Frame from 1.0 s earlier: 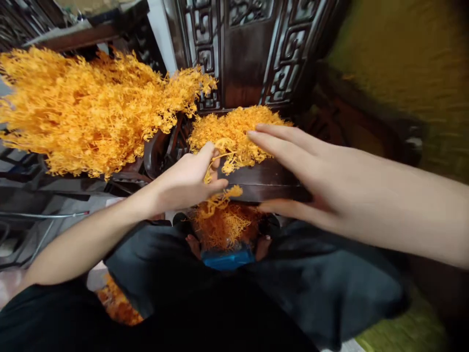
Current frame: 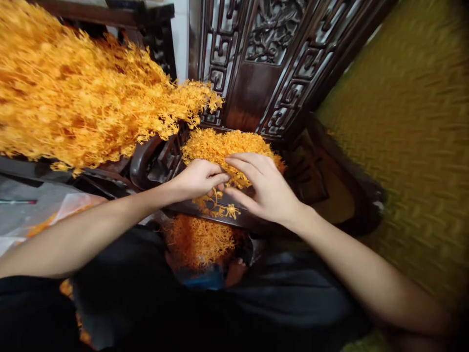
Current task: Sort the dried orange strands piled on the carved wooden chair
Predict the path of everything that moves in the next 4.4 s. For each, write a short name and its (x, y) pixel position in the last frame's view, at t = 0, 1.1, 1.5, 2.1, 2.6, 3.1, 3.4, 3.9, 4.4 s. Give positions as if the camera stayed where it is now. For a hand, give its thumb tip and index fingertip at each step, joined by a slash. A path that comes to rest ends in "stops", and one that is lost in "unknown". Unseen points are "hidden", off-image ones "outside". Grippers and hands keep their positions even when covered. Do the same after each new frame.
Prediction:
dried orange sprig: (222, 196) (232, 172) (229, 171) (223, 186) (221, 190) (219, 193) (225, 189) (218, 217) (236, 227)
left hand: (231, 176)/(224, 188) (223, 141)/(220, 151) (211, 142)/(211, 151) (224, 167)/(221, 172) (225, 160)/(223, 172) (214, 153)/(215, 155) (227, 170)/(229, 170) (232, 182)/(235, 188) (235, 184)/(238, 187)
right hand: (231, 192)/(223, 164) (219, 180)/(220, 176) (233, 171)/(227, 164) (229, 179)/(243, 184) (215, 180)/(220, 156) (220, 177)/(212, 179) (245, 149)/(221, 160) (218, 185)/(218, 153) (212, 198)/(219, 201)

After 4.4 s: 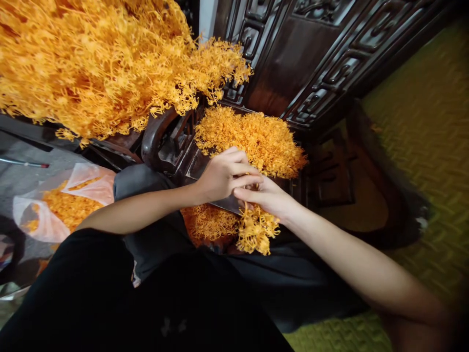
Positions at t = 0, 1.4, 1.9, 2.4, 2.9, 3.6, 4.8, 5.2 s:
dried orange sprig: (255, 225) (243, 171) (240, 171) (237, 177) (227, 157) (228, 157) (218, 141) (214, 140)
left hand: (259, 177)/(261, 180) (237, 186)/(236, 174) (246, 181)/(232, 194) (240, 183)/(235, 184) (233, 161)/(215, 173) (227, 158)/(220, 174) (212, 145)/(209, 159) (209, 148)/(206, 161)
right hand: (233, 191)/(237, 193) (248, 173)/(254, 155) (248, 167)/(249, 144) (237, 162)/(242, 170) (279, 120)/(267, 131) (257, 123)/(248, 142) (251, 133)/(255, 126) (264, 136)/(255, 142)

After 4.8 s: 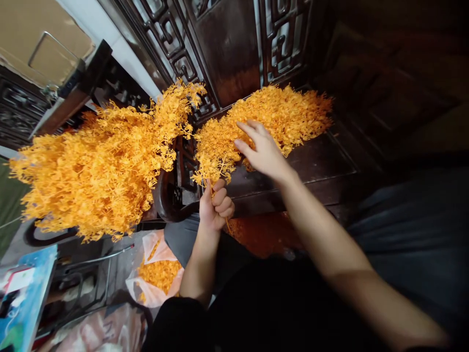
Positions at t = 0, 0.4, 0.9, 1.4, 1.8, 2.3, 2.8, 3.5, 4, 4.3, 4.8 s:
dried orange sprig: (212, 171) (207, 173) (215, 178) (211, 175) (208, 172) (231, 192) (239, 172) (219, 169) (214, 169) (226, 169) (211, 174)
left hand: (209, 178)/(214, 192) (210, 181)/(213, 196) (214, 184)/(218, 202) (214, 181)/(212, 194) (211, 178)/(210, 187) (243, 191)/(243, 211) (225, 162)/(229, 175) (232, 166)/(228, 177) (226, 166)/(225, 177) (237, 167)/(234, 179) (228, 167)/(229, 182)
right hand: (233, 144)/(236, 131) (251, 132)/(250, 140) (221, 180)/(206, 174) (212, 164)/(213, 161) (211, 159)/(210, 157) (234, 126)/(240, 123) (232, 167)/(231, 156) (253, 122)/(254, 114) (243, 135)/(243, 128) (229, 157)/(237, 157) (236, 146)/(232, 132)

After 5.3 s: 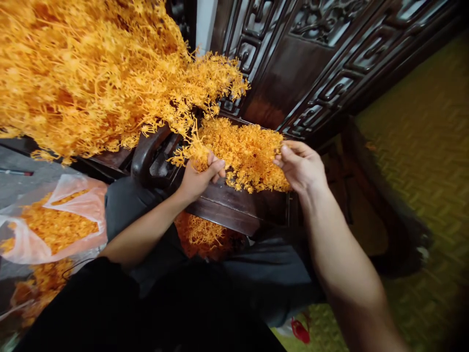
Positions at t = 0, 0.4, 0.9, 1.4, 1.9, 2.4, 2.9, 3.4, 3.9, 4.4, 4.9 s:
dried orange sprig: (198, 154) (202, 156) (213, 164) (216, 167) (217, 171) (214, 161) (211, 164) (211, 170) (211, 171) (221, 173) (233, 179)
left hand: (226, 161)/(212, 169) (230, 164)/(217, 172) (232, 168)/(229, 177) (233, 172)/(233, 178) (231, 174)/(230, 180) (222, 167)/(218, 172) (228, 177)/(218, 173) (234, 185)/(221, 176) (224, 191)/(215, 188) (232, 191)/(224, 185) (237, 187)/(231, 199)
right hand: (279, 146)/(282, 143) (260, 160)/(261, 154) (242, 176)/(245, 172) (233, 181)/(236, 180) (234, 179)/(237, 178) (241, 194)/(244, 190) (258, 158)/(259, 157) (225, 188)/(225, 175) (214, 226)/(215, 229) (234, 184)/(231, 185) (283, 146)/(285, 146)

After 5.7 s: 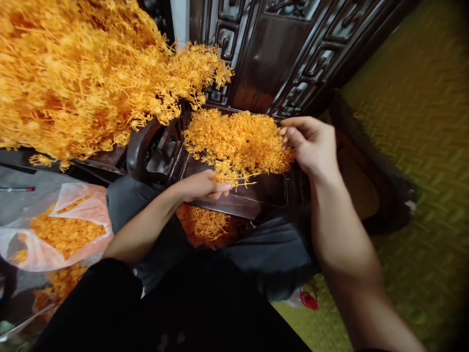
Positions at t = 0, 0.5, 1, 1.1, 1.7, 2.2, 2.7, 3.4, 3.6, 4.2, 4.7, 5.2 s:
dried orange sprig: (231, 174) (226, 173) (211, 156) (217, 157) (227, 166) (237, 168) (234, 183) (232, 167) (233, 168) (234, 185) (236, 183) (224, 166)
left hand: (238, 188)/(226, 197) (227, 186)/(225, 190) (202, 164)/(203, 165) (207, 165)/(207, 164) (217, 171)/(217, 169) (235, 175)/(233, 175) (224, 187)/(227, 191) (233, 175)/(229, 187) (234, 178)/(231, 189) (237, 201)/(232, 210) (234, 192)/(220, 204) (222, 168)/(221, 181)
right hand: (277, 130)/(274, 129) (224, 172)/(221, 167) unknown

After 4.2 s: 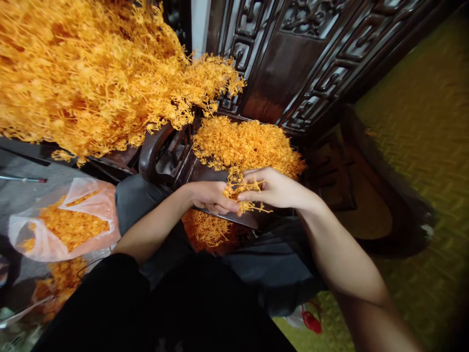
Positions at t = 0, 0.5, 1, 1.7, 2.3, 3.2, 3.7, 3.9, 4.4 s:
dried orange sprig: (242, 194) (244, 191) (233, 174) (235, 176) (236, 178) (218, 167) (228, 175) (233, 181) (243, 173)
left hand: (244, 209)/(237, 218) (241, 200)/(227, 211) (231, 176)/(229, 188) (233, 175)/(231, 187) (239, 168)/(231, 192) (229, 169)/(230, 167) (233, 187)/(236, 179) (236, 193)/(234, 191) (238, 174)/(236, 181)
right hand: (237, 198)/(248, 197) (249, 169)/(261, 174) (265, 158)/(261, 155) (245, 176)/(246, 179) (242, 179)/(244, 178) (274, 143)/(272, 142) (235, 180)/(227, 170) (233, 193)/(229, 183) (254, 158)/(261, 164)

